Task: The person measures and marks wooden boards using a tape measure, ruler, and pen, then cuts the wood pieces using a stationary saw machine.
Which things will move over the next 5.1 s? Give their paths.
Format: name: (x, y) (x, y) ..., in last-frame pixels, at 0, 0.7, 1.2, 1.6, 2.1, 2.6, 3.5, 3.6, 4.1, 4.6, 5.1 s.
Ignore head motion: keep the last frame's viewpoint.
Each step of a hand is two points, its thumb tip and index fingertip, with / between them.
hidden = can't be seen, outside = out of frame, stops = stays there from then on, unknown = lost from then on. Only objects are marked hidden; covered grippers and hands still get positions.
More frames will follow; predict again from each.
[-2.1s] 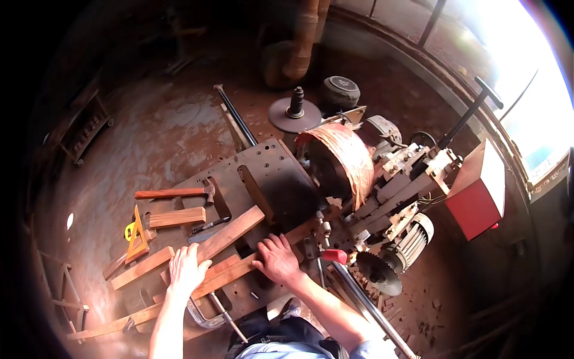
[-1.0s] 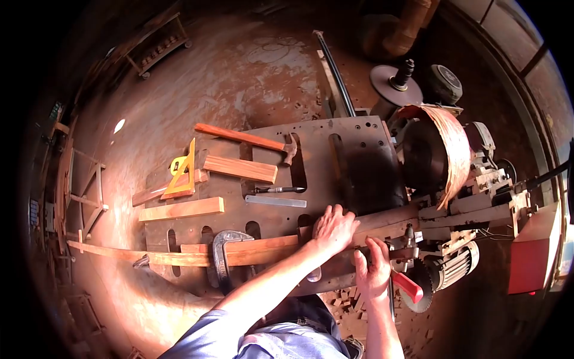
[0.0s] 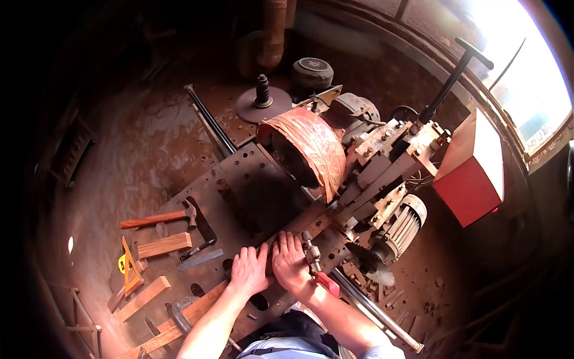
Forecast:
wooden board workpiece: (280, 239) (267, 224) (255, 205) (236, 179) (220, 162) (201, 145) (126, 185) (120, 201) (137, 271) (153, 339) (153, 339)
slotted metal sliding saw table: (215, 242) (207, 236) (201, 225) (188, 199) (180, 183) (168, 167) (162, 169) (160, 174) (167, 216) (181, 258) (177, 271)
left hand: (270, 275)/(263, 245) (261, 257)/(251, 228) (246, 238)/(238, 210) (221, 207)/(215, 183) (208, 187)/(204, 164) (186, 159)/(188, 144) (114, 196)/(110, 185) (111, 211)/(106, 197) (130, 283)/(121, 267) (125, 312)/(115, 297) (102, 282)/(103, 267)
right hand: (277, 255)/(279, 240) (269, 236)/(270, 222) (253, 217)/(253, 203) (228, 190)/(231, 179) (213, 170)/(216, 160) (195, 153)/(198, 143) (177, 172)/(177, 159) (178, 176)/(176, 161) (196, 222)/(191, 202) (226, 268)/(220, 251) (209, 309)/(209, 296)

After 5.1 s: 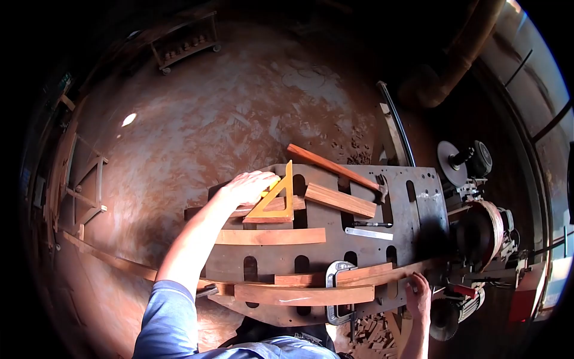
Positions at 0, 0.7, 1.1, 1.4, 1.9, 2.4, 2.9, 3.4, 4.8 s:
yellow tape measure: (269, 186) (273, 181) (244, 212) (283, 329) (246, 338) (205, 302) hidden hidden (232, 313)
left hand: (259, 190)/(277, 177) (259, 186)/(280, 174) (253, 240)/(259, 198) (294, 345)/(300, 316) (271, 343)/(267, 337) (222, 301)/(220, 300) (221, 295)/(218, 292) (224, 296)/(222, 291) (249, 310)/(251, 298)
right hand: (408, 287)/(412, 277) (395, 306)/(399, 298) (370, 307)/(371, 298) (309, 333)/(303, 326) (347, 334)/(345, 330) (370, 293)/(369, 289) (371, 289)/(370, 282) (371, 290)/(371, 280) (296, 310)/(290, 303)

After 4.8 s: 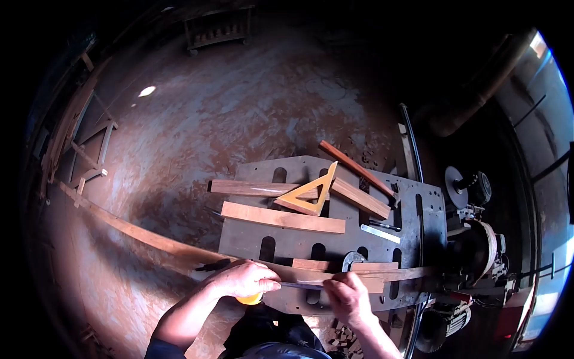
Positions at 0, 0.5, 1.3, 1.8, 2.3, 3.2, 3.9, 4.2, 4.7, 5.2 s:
wooden board workpiece: (318, 279) (316, 280) (363, 341) (386, 320) (397, 307) (404, 316) (407, 309) (404, 310) (395, 294) (385, 291)
yellow tape measure: (248, 295) hidden hidden (230, 239) stops
claw hammer with wooden handle: (364, 173) (364, 173) (365, 172) (315, 192) (258, 306) (262, 309) (260, 249) (339, 176) (373, 182) (370, 219)
left hand: (278, 289)/(279, 279) (256, 245)/(254, 236) (367, 174)/(369, 171) (327, 206)/(325, 197) (272, 309)/(267, 309) (275, 307)/(271, 307) (273, 264)/(266, 249) (344, 185)/(344, 169) (373, 191)/(376, 182) (396, 265)/(415, 261)
right hand: (327, 292)/(326, 282) (321, 290)/(325, 270) outside/(367, 358) (375, 339)/(385, 330) (389, 331)/(396, 320) (397, 337)/(403, 328) (399, 331)/(406, 321) (397, 331)/(406, 322) (393, 318)/(409, 312) (395, 294)/(391, 289)

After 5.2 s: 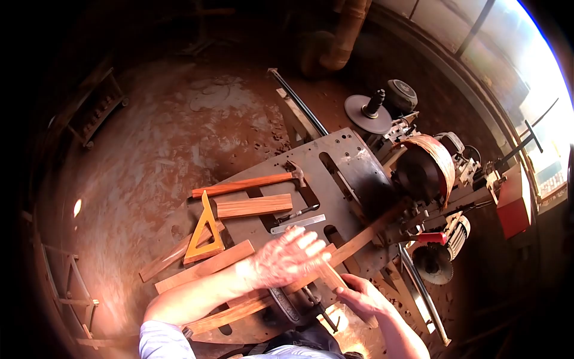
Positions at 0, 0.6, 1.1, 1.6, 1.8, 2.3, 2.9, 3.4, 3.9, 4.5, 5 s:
wooden board workpiece: (334, 280) (287, 241) (350, 254) (402, 251) (405, 249) (402, 253) (399, 247) (396, 238) (382, 220) (384, 213) (375, 200)
slotted metal sliding saw table: (291, 229) (292, 223) (301, 226) (306, 257) (306, 257) (306, 257) (305, 247) (300, 244) (289, 231) (292, 229) (288, 217)
left hand: (308, 268)/(327, 253) (260, 264)/(257, 242) (337, 277)/(330, 256) (397, 265)/(388, 252) (404, 257)/(393, 250) (393, 256)/(388, 254) (388, 278)/(392, 251) (386, 268)/(386, 240) (377, 251)/(374, 222) (375, 244)/(372, 216) (363, 231)/(362, 203)
right hand: (334, 290)/(336, 278) (333, 253)/(341, 235) (344, 269)/(355, 254) (401, 300)/(402, 288) (412, 285)/(416, 275) (402, 280)/(408, 261) (395, 259)/(396, 248) (395, 249)/(397, 238) (382, 231)/(384, 219) (379, 227)/(382, 214) (372, 215)/(373, 202)

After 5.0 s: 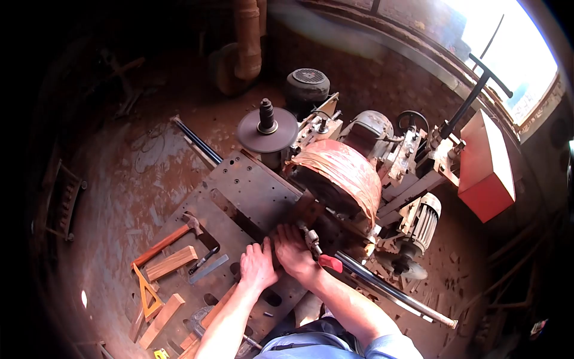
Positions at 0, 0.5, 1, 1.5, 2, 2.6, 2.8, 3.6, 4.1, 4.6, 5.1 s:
wooden board workpiece: (281, 229) (254, 205) (228, 179) (204, 160) (194, 152) (141, 224) (147, 234) (223, 297) (300, 291) (336, 289) (336, 279)
slotted metal sliding saw table: (222, 254) (205, 236) (184, 214) (172, 196) (166, 193) (164, 203) (167, 207) (217, 252) (250, 275) (259, 291) (259, 291)
left hand: (275, 267)/(265, 238) (244, 242)/(238, 214) (219, 213)/(213, 186) (198, 190)/(192, 165) (190, 156)/(189, 152) (137, 224)/(141, 225) (143, 234)/(152, 235) (220, 322)/(204, 307) (303, 301)/(288, 291) (332, 285)/(324, 284) (328, 293)/(322, 285)
right hand: (280, 248)/(279, 232) (254, 222)/(254, 209) (225, 195)/(226, 181) (202, 171)/(205, 160) (189, 193)/(187, 170) (188, 190)/(183, 179) (194, 196)/(189, 186) (270, 275)/(259, 260) (315, 312)/(309, 299) (343, 316)/(345, 304) (338, 292)/(335, 279)

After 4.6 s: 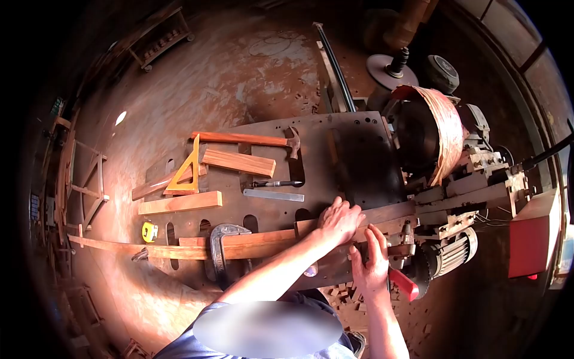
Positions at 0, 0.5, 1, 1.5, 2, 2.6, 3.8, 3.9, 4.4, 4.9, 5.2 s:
wooden board workpiece: (366, 218) (360, 217) (353, 207) (348, 182) (337, 159) (328, 116) (261, 63) (245, 77) (211, 106) (193, 143) (193, 143)
yellow tape measure: (150, 232) (150, 232) (150, 232) (150, 232) (150, 232) (150, 232) (150, 232) (150, 232) (150, 232) (112, 130) (120, 167)
slotted metal sliding saw table: (280, 193) (280, 193) (284, 185) (281, 161) (277, 137) (272, 102) (262, 80) (259, 80) (244, 88) (222, 117) (229, 137)
left hand: (362, 217)/(354, 215) (352, 224)/(353, 212) (339, 233)/(352, 202) (332, 195)/(343, 164) (321, 157)/(333, 132) (312, 111)/(321, 91) (245, 41)/(244, 37) (231, 54)/(232, 45) (197, 90)/(200, 73) (135, 146)/(133, 134) (135, 167)/(133, 161)
right hand: (353, 250)/(367, 231) (360, 233)/(367, 219) (355, 219)/(364, 205) (349, 182)/(357, 171) (340, 144)/(346, 137) (325, 101)/(331, 94) (285, 74)/(290, 63) (287, 75)/(291, 65) (273, 89)/(279, 76) (255, 142)/(260, 121) (265, 176)/(269, 155)

